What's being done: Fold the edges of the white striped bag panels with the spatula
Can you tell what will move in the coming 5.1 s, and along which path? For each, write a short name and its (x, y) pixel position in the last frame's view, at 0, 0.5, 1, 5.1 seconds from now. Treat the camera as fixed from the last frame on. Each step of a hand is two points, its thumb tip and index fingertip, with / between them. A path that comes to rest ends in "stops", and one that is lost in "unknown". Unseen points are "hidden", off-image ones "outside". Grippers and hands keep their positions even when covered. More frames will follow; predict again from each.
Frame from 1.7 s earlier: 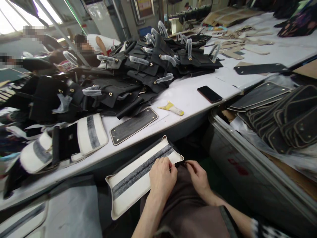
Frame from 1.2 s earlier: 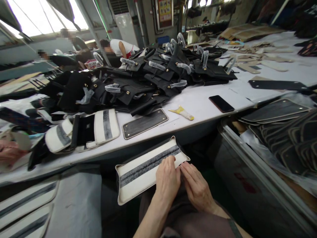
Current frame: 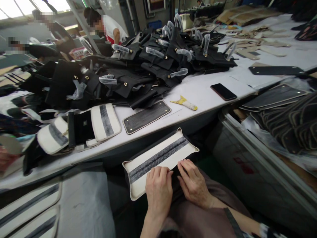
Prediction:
black bag with white striped panel: (158, 161) (158, 162) (158, 160) (167, 162)
left hand: (168, 173)/(169, 175) (159, 180)/(159, 181) (156, 180)/(157, 183) (215, 141)/(206, 147)
right hand: (182, 177)/(178, 164) (175, 183)/(169, 171) (168, 190)/(161, 177) unknown

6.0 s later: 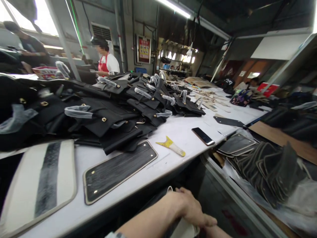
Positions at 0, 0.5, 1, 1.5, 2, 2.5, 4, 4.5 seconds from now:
black bag with white striped panel: (181, 231) outside outside outside outside outside outside outside
yellow spatula: (171, 146) (170, 146) outside outside outside outside outside (214, 226)
right hand: (175, 174)/(176, 184) (177, 154)/(176, 151) outside (204, 236)/outside (200, 235)/outside (199, 234)/outside (187, 235)/outside (206, 224)/(201, 232)

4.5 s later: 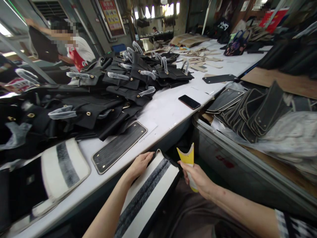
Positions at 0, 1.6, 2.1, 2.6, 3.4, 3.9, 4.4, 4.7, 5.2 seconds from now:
black bag with white striped panel: (146, 195) (151, 185) (154, 187) (154, 190) (156, 185) (158, 180) stops
yellow spatula: (189, 164) hidden hidden (167, 153) (168, 148) (168, 149) (168, 151) stops
left hand: (154, 153)/(158, 154) (154, 151)/(160, 152) (162, 166)/(163, 152) (164, 162)/(163, 153) (163, 155)/(160, 146) (162, 153)/(163, 146) (161, 154)/(162, 149) (161, 154)/(163, 150) (161, 155)/(162, 153)

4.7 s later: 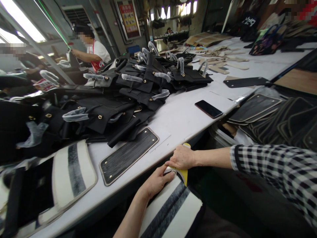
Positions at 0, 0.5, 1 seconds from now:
left hand: (175, 174)/(177, 167) (175, 174)/(176, 171) (175, 174)/(176, 176)

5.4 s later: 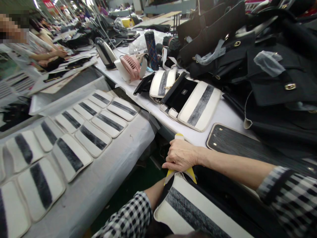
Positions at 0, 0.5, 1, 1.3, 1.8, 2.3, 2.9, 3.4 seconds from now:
black bag with white striped panel: (198, 212) (200, 218) (201, 219) (202, 222) (207, 231) outside outside outside
yellow spatula: (180, 169) (181, 171) (184, 169) (186, 172) (189, 178) (193, 189) (207, 204) (213, 212)
right hand: (163, 167)/(174, 164) (164, 166)/(175, 165) (163, 167)/(175, 165) (165, 165)/(178, 166) (167, 163)/(181, 167) (172, 166)/(184, 176) (193, 177)/(198, 182) (200, 182)/(204, 187)

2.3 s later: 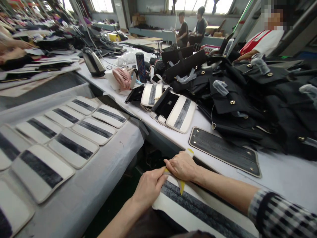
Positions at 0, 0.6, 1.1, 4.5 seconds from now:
black bag with white striped panel: (201, 213) (203, 215) (207, 220) (216, 220)
yellow spatula: (182, 177) (193, 186) (198, 191) (147, 219)
left hand: (167, 173)/(171, 172) (176, 168)/(178, 168) (179, 173)/(179, 169) (178, 166)/(183, 164)
right hand: (165, 161)/(175, 169) (182, 167)/(186, 172) (187, 171)/(190, 176) (154, 200)/(143, 203)

